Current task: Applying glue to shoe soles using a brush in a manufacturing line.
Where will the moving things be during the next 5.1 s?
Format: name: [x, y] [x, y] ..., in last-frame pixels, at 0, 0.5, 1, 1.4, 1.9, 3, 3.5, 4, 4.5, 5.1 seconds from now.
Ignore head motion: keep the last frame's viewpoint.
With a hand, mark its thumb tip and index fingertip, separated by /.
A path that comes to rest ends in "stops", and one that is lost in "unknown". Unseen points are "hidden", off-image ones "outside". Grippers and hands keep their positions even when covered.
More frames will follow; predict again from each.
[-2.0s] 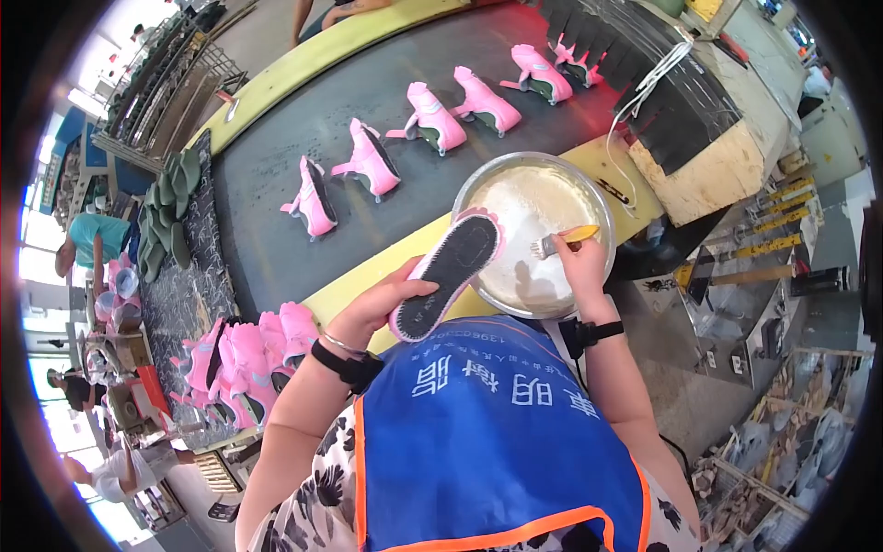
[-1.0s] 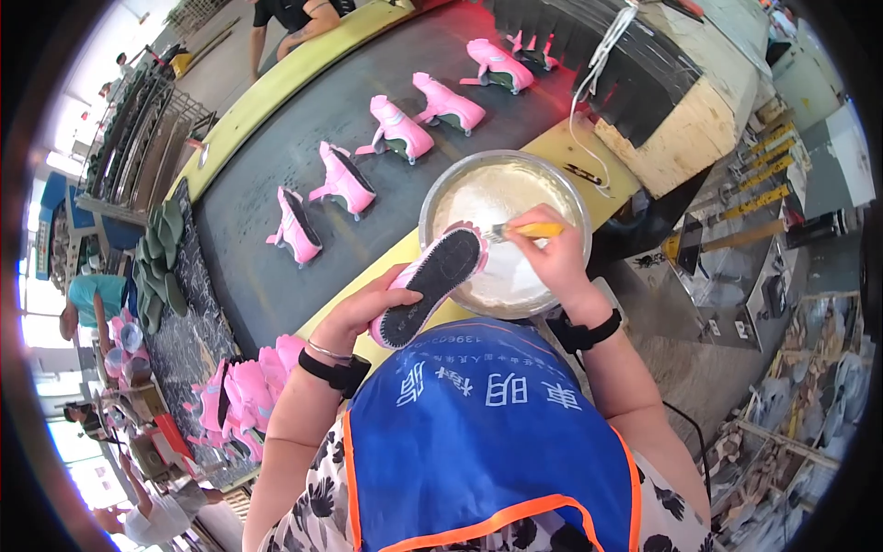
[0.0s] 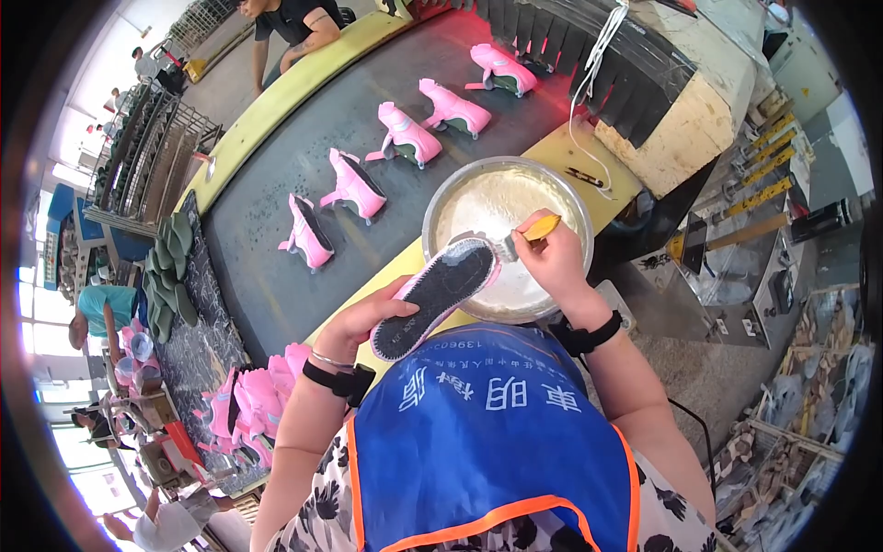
yellow-handled glue brush: [527, 236] [520, 230] [506, 224] [488, 210] [493, 235] [537, 231] [535, 255] [503, 268] [507, 294] [492, 294]
pink shoe with dark sole: [435, 297] [434, 290] [431, 284] [427, 295] [417, 298] [318, 295] [283, 272] [280, 247] stops
left hand: [417, 307]/[436, 284] [416, 312]/[427, 276] [416, 308]/[416, 262] [404, 312]/[420, 277] [397, 313]/[414, 280] [313, 294]/[324, 292] [300, 277]/[273, 274] [294, 252]/[272, 248] [348, 219]/[341, 217] [320, 260]/[321, 261]
right hand: [510, 236]/[519, 234] [504, 228]/[515, 235] [491, 226]/[506, 230] [477, 210]/[488, 205] [475, 233]/[489, 234] [529, 220]/[535, 230] [528, 243]/[534, 254] [503, 266]/[506, 263] [505, 292]/[507, 284] [485, 293]/[491, 280]

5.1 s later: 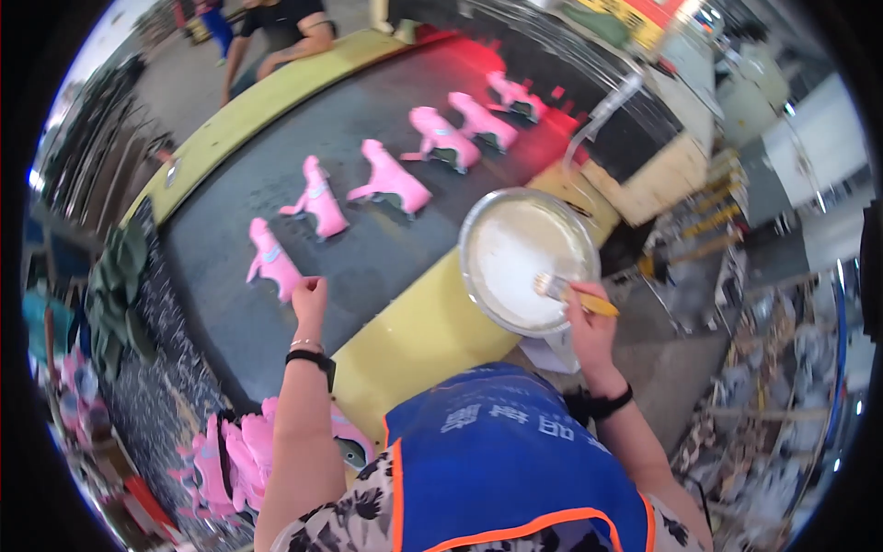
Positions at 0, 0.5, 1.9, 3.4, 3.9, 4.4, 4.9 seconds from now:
yellow-handled glue brush: [575, 295] [592, 319] [444, 308] [353, 324] [349, 330] [347, 334] [331, 330]
blue metal-framed stool: hidden hidden [630, 431] [546, 450] [553, 419] [542, 388] hidden
left hand: [323, 279]/[321, 281] [344, 238]/[331, 208] [439, 302]/[458, 307] [363, 321]/[357, 332] [356, 325]/[352, 335] [355, 330]/[352, 337] [342, 329]/[337, 323]
right hand: [570, 295]/[572, 284] [588, 320]/[591, 311] [513, 359]/[510, 338] [532, 458]/[542, 458] [533, 436]/[533, 441] [527, 407]/[519, 410] [564, 365]/[562, 370]

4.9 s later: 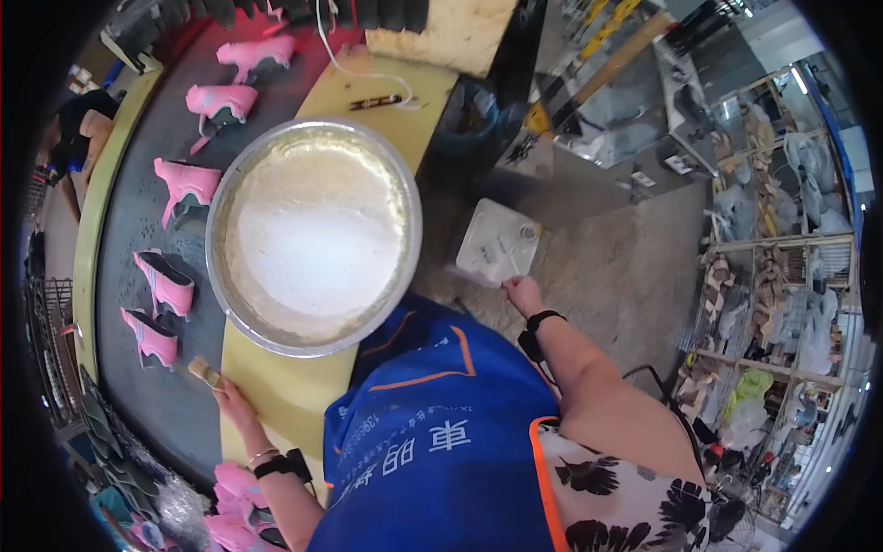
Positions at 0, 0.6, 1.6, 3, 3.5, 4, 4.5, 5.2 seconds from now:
yellow-handled glue brush: [217, 384] [217, 375] [217, 379] [268, 412] [256, 428] [255, 414] [260, 394] [203, 388]
left hand: [223, 378]/[222, 372] [225, 373]/[228, 372] [225, 379]/[226, 380] [280, 413]/[294, 395] [300, 432]/[279, 407] [283, 417]/[283, 397] [322, 413]/[273, 388] [215, 392]/[228, 381]
right hand: [497, 284]/[500, 288] [547, 109]/[578, 111] [545, 109]/[581, 113] [350, 358]/[362, 382] [308, 420]/[284, 421] [307, 408]/[292, 407] [275, 389]/[270, 379] [257, 422]/[225, 397]

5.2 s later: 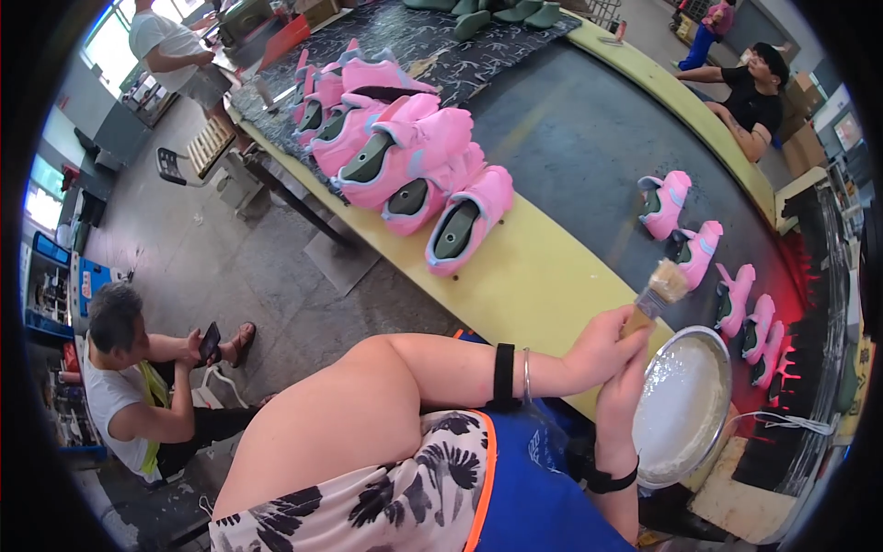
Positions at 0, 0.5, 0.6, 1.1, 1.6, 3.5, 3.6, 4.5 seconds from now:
yellow-handled glue brush: [648, 304] [582, 242] [584, 237] [565, 231] [562, 228] [687, 444] [686, 445] hidden
pink shoe with green last: [469, 219] [469, 219] [469, 219] [469, 219] [469, 219] [524, 215] [534, 223] [523, 217]
left hand: [648, 323]/[640, 329] [581, 257]/[573, 259] [581, 250]/[572, 251] [566, 244]/[557, 248] [559, 240]/[559, 246] [502, 251]/[488, 200] [510, 257]/[499, 206] [522, 244]/[523, 236]
right hand: [614, 349]/[632, 319] [572, 477]/[567, 481] [562, 471]/[558, 476] [605, 341]/[601, 349] [590, 376]/[584, 382] [696, 446]/[695, 442] [696, 445]/[695, 441] [694, 490]/[686, 475]

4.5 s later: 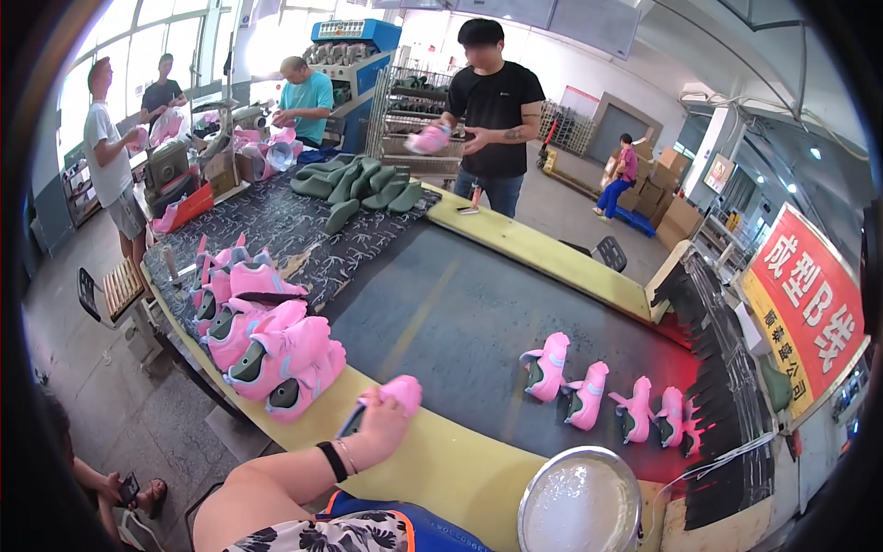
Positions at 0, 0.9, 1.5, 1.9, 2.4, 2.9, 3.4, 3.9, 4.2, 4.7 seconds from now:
pink shoe with green last: [386, 406] [348, 395] stops
left hand: [393, 427]/[393, 419] [455, 423]/[464, 405] [438, 388]/[439, 388] [442, 381]/[444, 381] [439, 412]/[425, 409] [435, 409]/[425, 408] [437, 398]/[426, 397] [432, 386]/[422, 394] stops

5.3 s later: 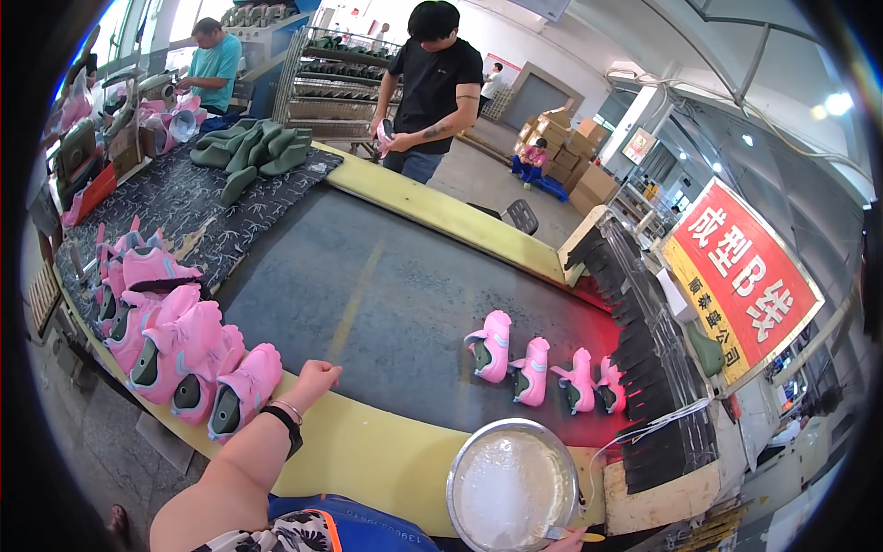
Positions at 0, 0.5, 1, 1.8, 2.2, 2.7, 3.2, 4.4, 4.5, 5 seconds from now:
yellow-handled glue brush: [570, 534] [569, 534] [570, 534] [568, 534] [569, 533] [568, 533] [567, 535] [567, 537] [550, 530] [517, 509]
pink shoe with dark sole: [386, 138] [386, 138] [386, 138] [386, 138] [386, 138] [386, 138] [386, 138] [433, 389] [442, 435] [462, 459]
left hand: [340, 369]/[335, 384] [341, 370]/[335, 385] [341, 371]/[336, 385] [341, 371]/[335, 386] [340, 372]/[335, 384] [341, 371]/[335, 385] [338, 371]/[332, 385] [349, 352]/[347, 356] [332, 396]/[333, 401] [354, 429]/[356, 396]
right hand: [584, 528]/[564, 532] [583, 528]/[565, 533] [582, 529]/[567, 533] [581, 529]/[568, 531] [583, 528]/[570, 528] [588, 529]/[568, 531] [586, 530]/[564, 531] [576, 530]/[564, 530] [551, 525]/[551, 524] [513, 509]/[522, 507]

